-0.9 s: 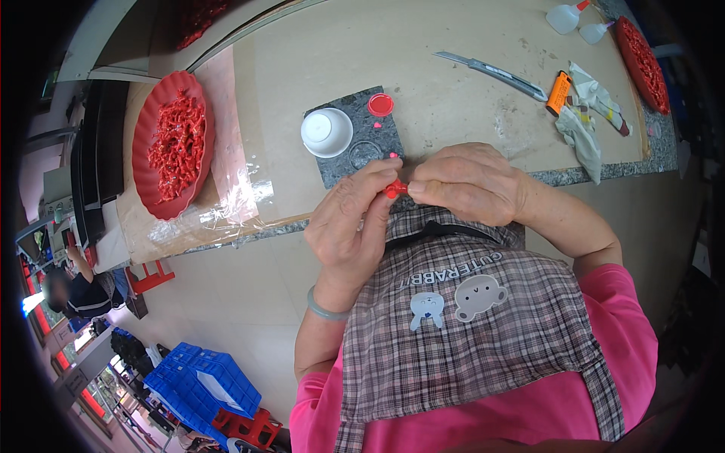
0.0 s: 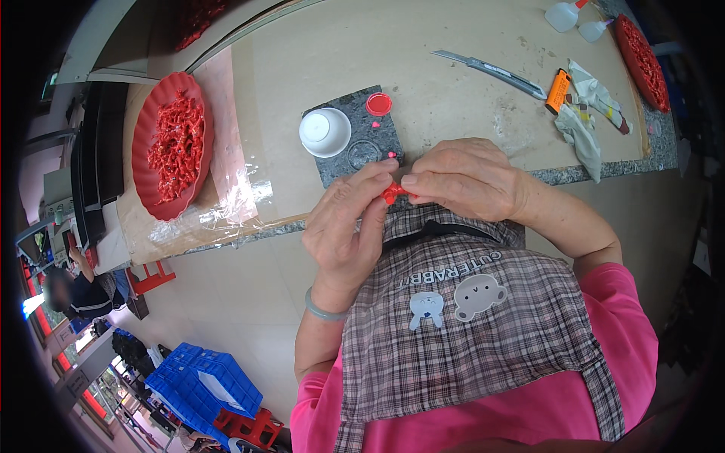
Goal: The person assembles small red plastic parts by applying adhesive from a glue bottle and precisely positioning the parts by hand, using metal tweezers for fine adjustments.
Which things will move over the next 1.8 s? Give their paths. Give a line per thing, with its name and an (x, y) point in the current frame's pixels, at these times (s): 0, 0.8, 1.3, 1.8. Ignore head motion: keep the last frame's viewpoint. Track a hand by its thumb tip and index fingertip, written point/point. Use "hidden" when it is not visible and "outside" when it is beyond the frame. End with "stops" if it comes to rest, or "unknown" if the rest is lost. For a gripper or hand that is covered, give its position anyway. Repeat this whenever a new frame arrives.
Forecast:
left hand: (387, 189)/(382, 172) (385, 190)/(380, 174) (402, 206)/(392, 184) (406, 202)/(397, 183)
right hand: (412, 198)/(410, 180) (410, 194)/(407, 181) (424, 203)/(415, 186) (430, 203)/(420, 189)

